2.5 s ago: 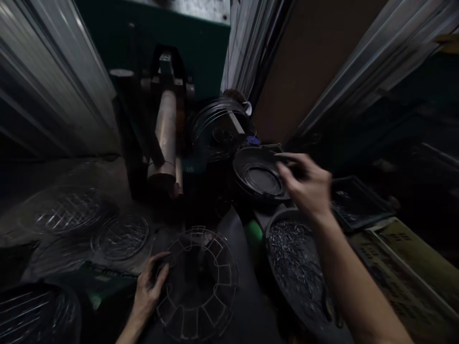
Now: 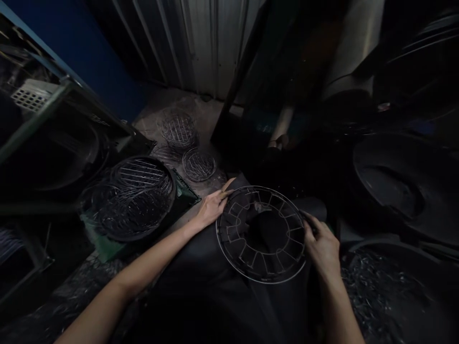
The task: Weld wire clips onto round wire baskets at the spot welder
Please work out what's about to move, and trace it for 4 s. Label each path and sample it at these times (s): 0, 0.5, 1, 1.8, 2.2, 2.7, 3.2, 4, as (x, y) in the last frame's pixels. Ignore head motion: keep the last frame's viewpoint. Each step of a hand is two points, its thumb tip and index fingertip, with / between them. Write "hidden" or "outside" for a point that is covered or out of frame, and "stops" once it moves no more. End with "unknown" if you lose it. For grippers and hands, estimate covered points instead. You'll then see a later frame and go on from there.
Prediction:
left hand: (226, 198)/(233, 192) (220, 205)/(230, 194) (225, 202)/(229, 194) (227, 211)/(227, 201) (227, 215)/(229, 204) (224, 217)/(227, 205) (221, 215)/(225, 204) (232, 204)/(228, 203)
right hand: (304, 222)/(300, 213) (303, 230)/(299, 217) (305, 253)/(299, 243) (304, 252)/(301, 244) (270, 285)/(303, 254) (254, 284)/(293, 269) (246, 274)/(287, 273) (312, 252)/(301, 245)

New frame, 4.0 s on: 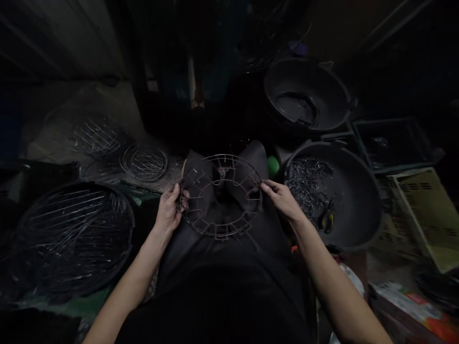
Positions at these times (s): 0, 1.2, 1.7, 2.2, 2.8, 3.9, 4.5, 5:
round wire basket: (221, 196) hidden (218, 197) (218, 197) (224, 196) (223, 193) (227, 177) (225, 176)
round wire grate: hidden (57, 247) (59, 252) (26, 274) (218, 200) (222, 192) (230, 194) (228, 188)
left hand: (183, 183)/(182, 184) (179, 185)/(179, 182) (71, 251)/(72, 248) (56, 249)/(55, 246) (188, 173)/(193, 160) (196, 175)/(193, 159) (200, 187)/(184, 148) (203, 188)/(192, 160)

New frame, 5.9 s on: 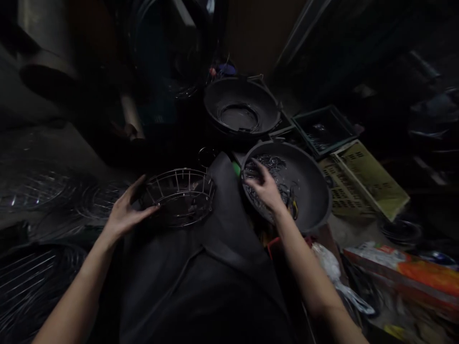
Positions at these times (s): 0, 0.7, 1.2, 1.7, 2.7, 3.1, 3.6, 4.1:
round wire basket: (179, 196) (180, 202) (175, 195) (168, 192) (179, 191) (178, 190) (149, 170) (142, 173)
round wire grate: (181, 208) (181, 214) (175, 209) (166, 204) (179, 204) (177, 201) (148, 182) (142, 183)
small wire clip: hidden hidden (215, 199) (168, 186) (188, 184) (181, 180) (145, 166) (140, 167)
left hand: (158, 205)/(143, 176) (161, 209)/(152, 182) (154, 211)/(147, 182) (154, 209)/(145, 178) (169, 207)/(154, 170) (165, 200)/(164, 173) (138, 191)/(119, 162) (133, 188)/(116, 161)
right hand: (244, 183)/(247, 166) (265, 182)/(267, 182) (212, 200)/(217, 198) (167, 194)/(173, 193) (186, 190)/(193, 190) (178, 184)/(185, 185) (146, 175)/(153, 176) (138, 174)/(149, 176)

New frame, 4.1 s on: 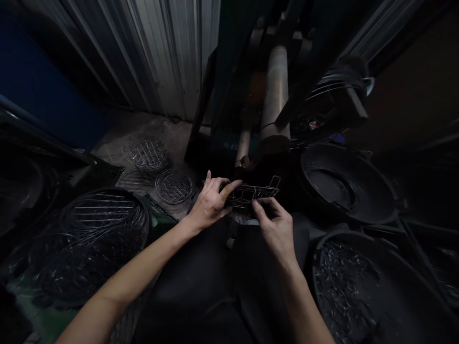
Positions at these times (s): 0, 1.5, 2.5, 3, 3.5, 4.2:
round wire basket: (248, 198) (250, 179) (242, 176) (253, 218) (258, 226) (265, 219)
round wire grate: (245, 207) (245, 186) (241, 184) (250, 229) (255, 237) (259, 228)
small wire clip: (254, 195) (250, 178) (247, 175) hidden hidden hidden
left hand: (229, 203)/(240, 180) (229, 190)/(235, 167) (219, 187)/(216, 162) (225, 222)/(239, 194) (236, 225)/(249, 202) (236, 217)/(259, 203)
right hand: (253, 202)/(253, 205) (250, 184)/(248, 186) (338, 250)/(338, 250) (315, 278)/(318, 281) unknown

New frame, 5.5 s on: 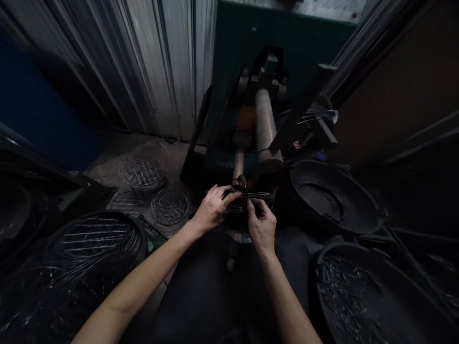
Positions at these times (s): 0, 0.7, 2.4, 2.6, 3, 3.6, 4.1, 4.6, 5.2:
round wire basket: (247, 203) (246, 196) (260, 245) (263, 235) (263, 249) (259, 252) (258, 252) (260, 241) (254, 218)
round wire grate: (243, 210) (241, 205) (255, 260) (252, 256) (257, 273) (256, 268) (257, 266) (257, 249) (249, 228)
small wire clip: hidden hidden (337, 284) (318, 257) (319, 273) (293, 269) (301, 276) (269, 241) (257, 214)
left hand: (228, 208)/(239, 193) (226, 202)/(239, 189) (232, 243)/(243, 220) (238, 238)/(253, 214) (234, 238)/(240, 210) (237, 241)/(240, 213) (237, 240)/(239, 211) (238, 241)/(255, 221) (230, 222)/(247, 207)
right hand: (248, 201)/(245, 203) (247, 195)/(244, 197) (339, 286)/(341, 287) (321, 269)/(315, 269) (323, 286)/(314, 281) (296, 273)/(293, 277) (304, 282)/(307, 277) (271, 245)/(265, 248) (257, 224)/(254, 224)

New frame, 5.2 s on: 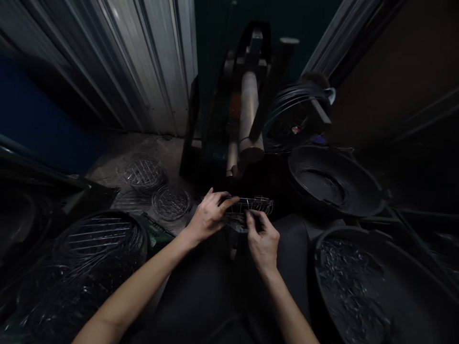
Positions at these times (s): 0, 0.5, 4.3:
round wire basket: (245, 208) (239, 192) (250, 238)
round wire grate: (241, 218) (235, 201) (249, 247)
small wire clip: (248, 204) (242, 192) hidden
left hand: (222, 214)/(238, 198) (223, 200)/(232, 186) (231, 238)/(241, 214)
right hand: (248, 213)/(246, 214) (241, 199)/(239, 200) unknown

